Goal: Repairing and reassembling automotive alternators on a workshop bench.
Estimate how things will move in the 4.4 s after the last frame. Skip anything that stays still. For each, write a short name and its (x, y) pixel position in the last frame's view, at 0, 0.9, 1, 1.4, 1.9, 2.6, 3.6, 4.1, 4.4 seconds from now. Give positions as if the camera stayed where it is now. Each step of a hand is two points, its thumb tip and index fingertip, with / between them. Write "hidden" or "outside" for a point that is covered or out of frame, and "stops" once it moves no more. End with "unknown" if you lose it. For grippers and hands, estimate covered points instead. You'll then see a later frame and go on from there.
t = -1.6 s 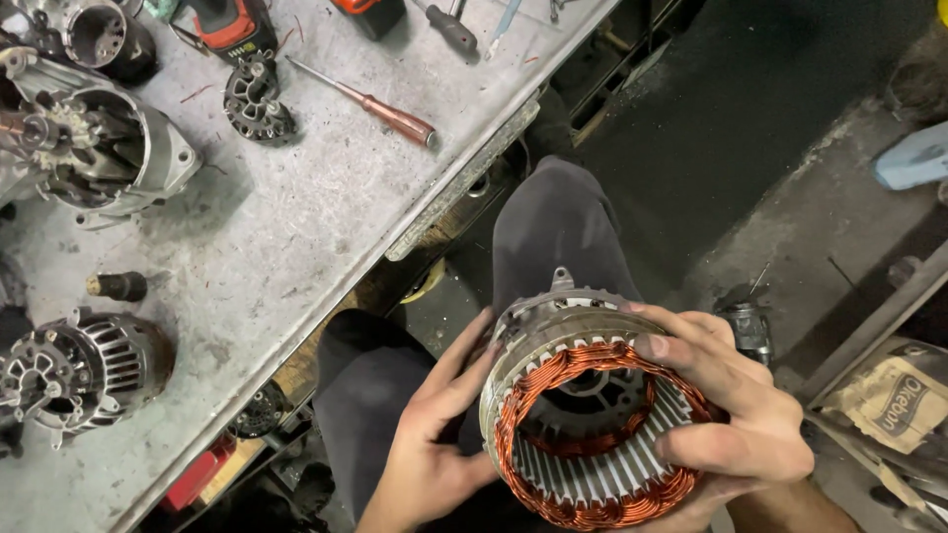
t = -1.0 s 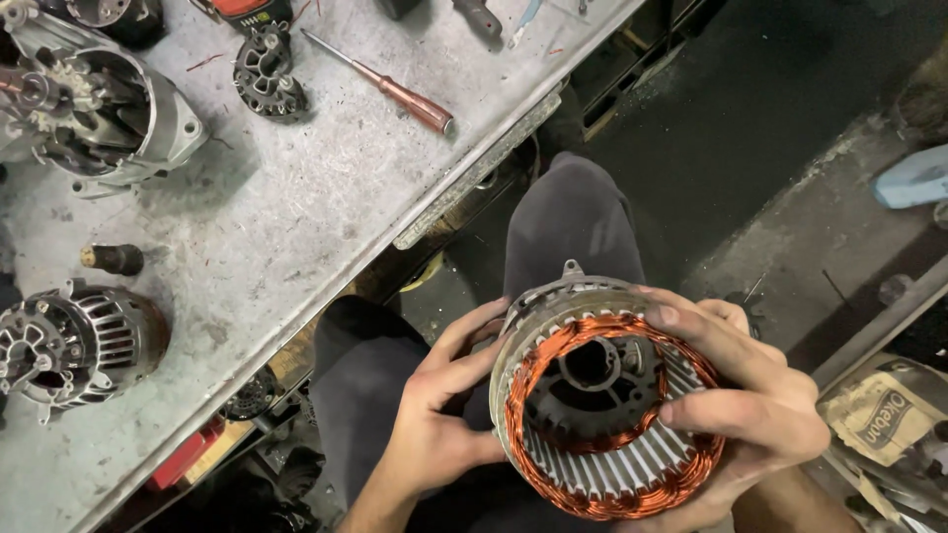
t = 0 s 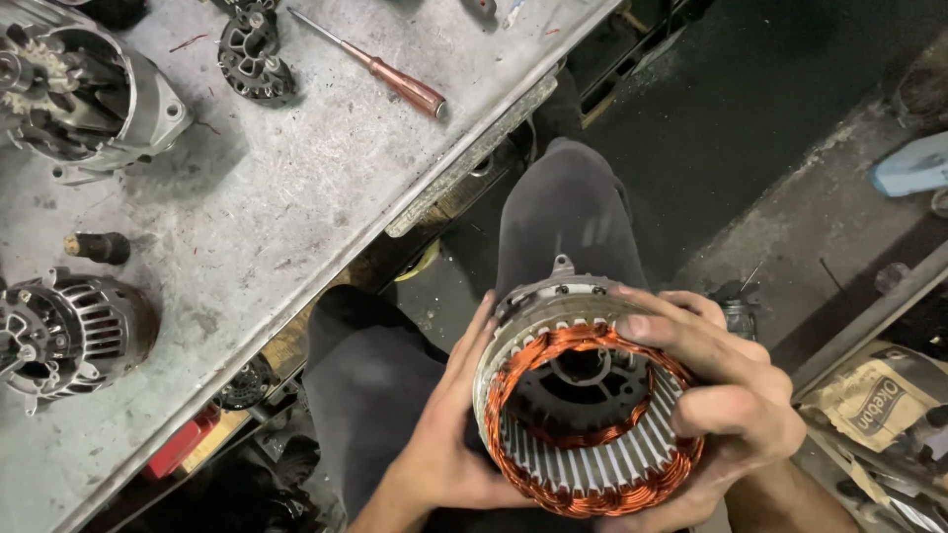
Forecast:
alternator housing with copper stator: (588, 395) (620, 391) (634, 383) (647, 363) (621, 380) (607, 383) (600, 389) (595, 395) (596, 366)
left hand: (553, 483)/(500, 318) (614, 469)/(518, 317) (621, 470)/(524, 320) (639, 466)/(537, 318) (613, 461)/(534, 299) (611, 456)/(538, 286) (605, 446)/(549, 308) (605, 454)/(541, 294) (607, 460)/(500, 276)
right hand: (624, 496)/(676, 398) (703, 422)/(712, 302) (685, 358)/(698, 259) (706, 324)/(719, 269) (629, 325)/(613, 233) (544, 309)/(554, 299) (526, 319)/(550, 302) (534, 323)/(530, 302) (635, 342)/(629, 252)

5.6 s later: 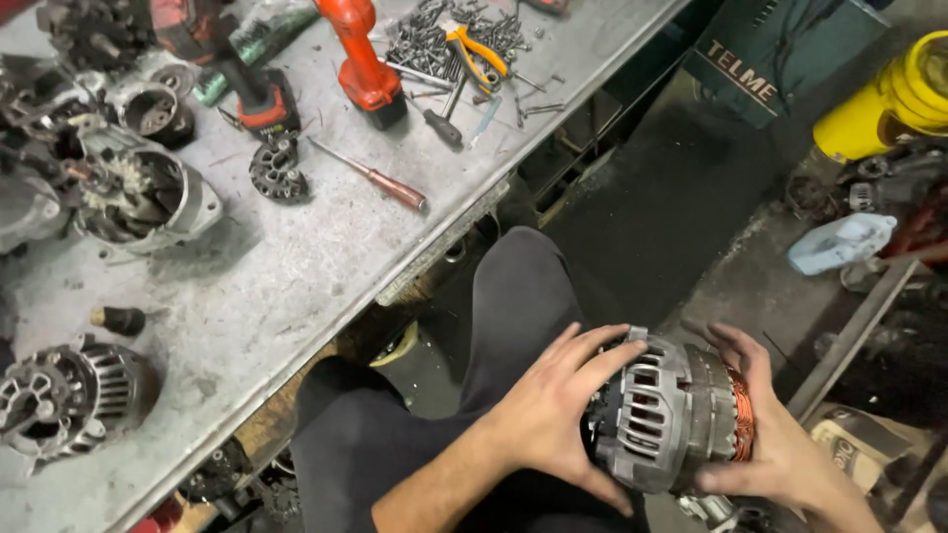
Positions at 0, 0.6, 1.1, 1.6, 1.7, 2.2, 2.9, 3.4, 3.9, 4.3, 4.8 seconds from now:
alternator housing with copper stator: (670, 415) (636, 403) (628, 399) (633, 425) (619, 426) (553, 422) (539, 421) (573, 463) (567, 483) (575, 462) (568, 465)
left hand: (624, 504)/(635, 342) (601, 471)/(609, 326) (595, 469)/(606, 330) (578, 518)/(598, 373) (566, 520)/(583, 378) (501, 486)/(531, 344) (490, 511)/(559, 443) (476, 486)/(558, 388) (488, 517)/(549, 384) outside/(549, 388) outside/(545, 391)
right hand: (702, 476)/(721, 329) (654, 483)/(715, 322) (651, 474)/(685, 330) (693, 427)/(703, 372) (671, 434)/(684, 375) (599, 424)/(608, 339) (521, 377)/(509, 338) (618, 434)/(603, 346) (625, 456)/(640, 369) (596, 426)/(589, 399) (601, 424)/(594, 394)

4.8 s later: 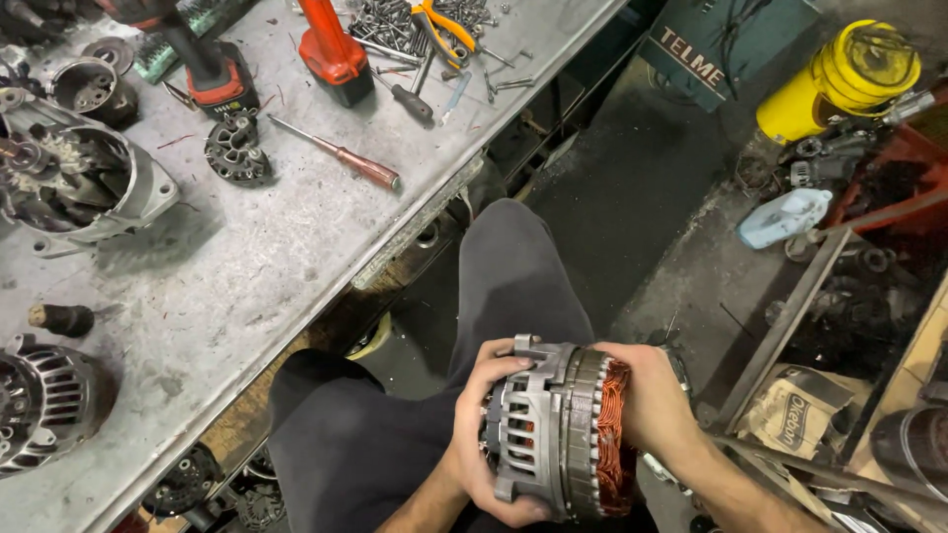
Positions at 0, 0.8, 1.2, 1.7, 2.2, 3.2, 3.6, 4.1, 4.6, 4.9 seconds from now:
alternator housing with copper stator: (557, 432) (619, 446) (555, 431) (502, 386) (479, 417) (547, 435) (559, 420) (590, 427) (544, 395) (553, 402)
left hand: (539, 505)/(528, 360) (584, 520)/(585, 418) (527, 500)/(516, 357) (411, 412)/(473, 349) (395, 416)/(477, 329) (535, 511)/(524, 359) (566, 499)/(516, 374) (565, 517)/(503, 354) (469, 401)/(489, 320) (485, 417)/(492, 328)
right hand: (584, 389)/(575, 361) (607, 398)/(594, 371) (595, 399)/(600, 335) (528, 365)/(506, 296) (474, 419)/(453, 322) (586, 483)/(587, 396) (582, 452)/(606, 330) (634, 428)/(631, 340) (665, 399)/(565, 301) (622, 412)/(576, 307)

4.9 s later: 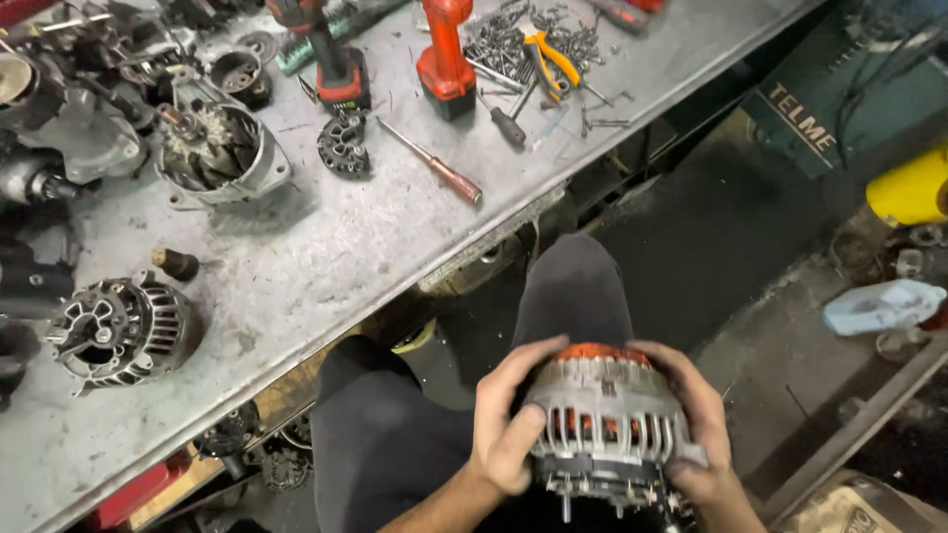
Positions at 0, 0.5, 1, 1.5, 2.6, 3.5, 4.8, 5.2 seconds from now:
alternator housing with copper stator: (603, 422) (617, 440) (604, 437) (619, 440) (603, 383) (604, 383) (609, 384) (623, 373)
left hand: (540, 416)/(558, 338) (550, 442)/(573, 359) (523, 417)/(547, 354) (544, 413)/(570, 356) (573, 357)/(574, 315) (557, 353)/(563, 331) (552, 356)/(577, 332) (555, 366)/(556, 300)
right hand: (672, 450)/(639, 340) (684, 492)/(651, 362) (661, 495)/(651, 387) (680, 415)/(668, 395) (665, 336)/(614, 335) (670, 335)/(615, 334) (674, 330)/(616, 336) (704, 326)/(639, 318)

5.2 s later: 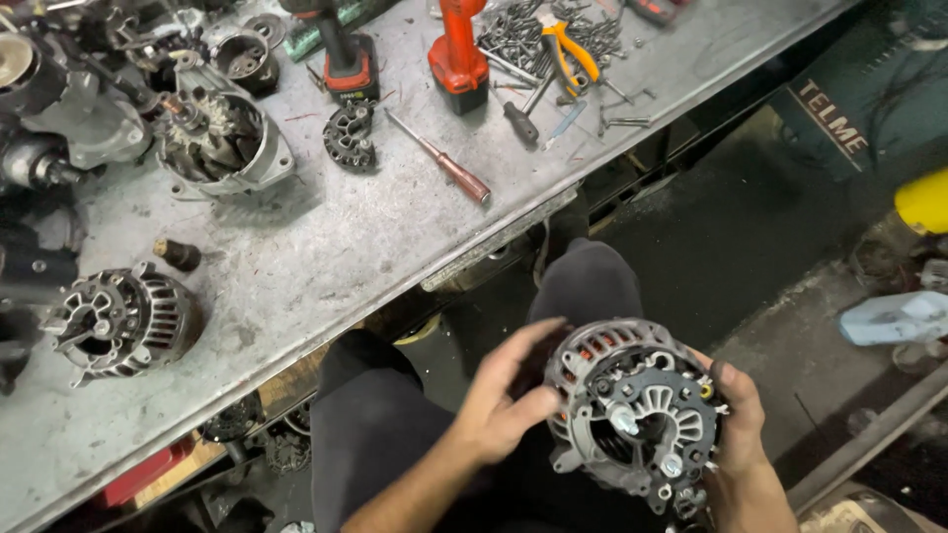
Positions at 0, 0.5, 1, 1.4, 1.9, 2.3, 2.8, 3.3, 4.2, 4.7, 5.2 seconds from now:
alternator housing with copper stator: (634, 410) (472, 311) (388, 253) (380, 241) (406, 220) (416, 226) (419, 217) (422, 214) (425, 211) (431, 208) (436, 203)
small black-handled screwdriver: (514, 116) (514, 116) (491, 123) (522, 134) (420, 269) (414, 269) (429, 254) (428, 266) (389, 325) (450, 233) (428, 252)
left hand: (563, 406)/(567, 332) (402, 280)/(439, 260) (320, 239)/(341, 236) (381, 270)/(328, 199) (428, 269)/(348, 215) (409, 289)/(396, 198) (430, 274)/(394, 192) (430, 276)/(390, 191) (452, 270)/(361, 194) (472, 257)/(379, 207) (454, 253)/(380, 206)
right hand: (723, 363)/(653, 346) (503, 234)/(493, 233) (511, 156)/(513, 137) (535, 152)/(552, 143) (454, 275)/(455, 251) (447, 277)/(443, 252) (453, 264)/(446, 241) (457, 267)/(449, 249) (434, 314)/(433, 301) (460, 240)/(461, 214) (446, 263)/(453, 243)

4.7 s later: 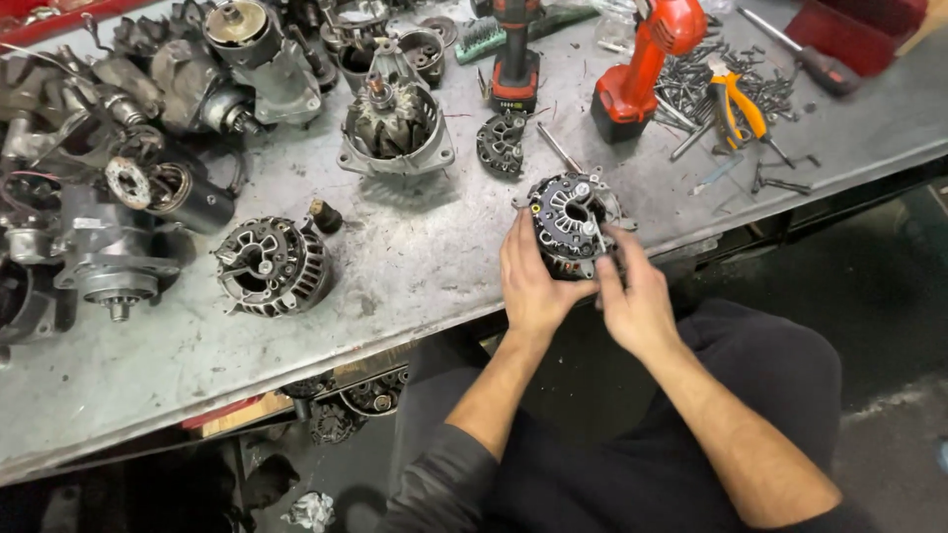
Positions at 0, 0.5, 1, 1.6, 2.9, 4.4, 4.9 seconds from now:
small black-handled screwdriver: (612, 252) (588, 265) (611, 245) (631, 257) (612, 251) (622, 274) (619, 272)
left hand: (599, 279)/(525, 210) (577, 270)/(524, 209) (595, 279)/(526, 211) (579, 279)/(526, 202) (570, 263)/(569, 224) (587, 271)/(572, 219) (586, 271)/(571, 219)
right hand: (599, 260)/(603, 234) (580, 280)/(588, 261) (591, 253)/(614, 233) (624, 259)/(625, 249) (617, 263)/(621, 252) (623, 283)/(618, 259) (621, 283)/(617, 259)

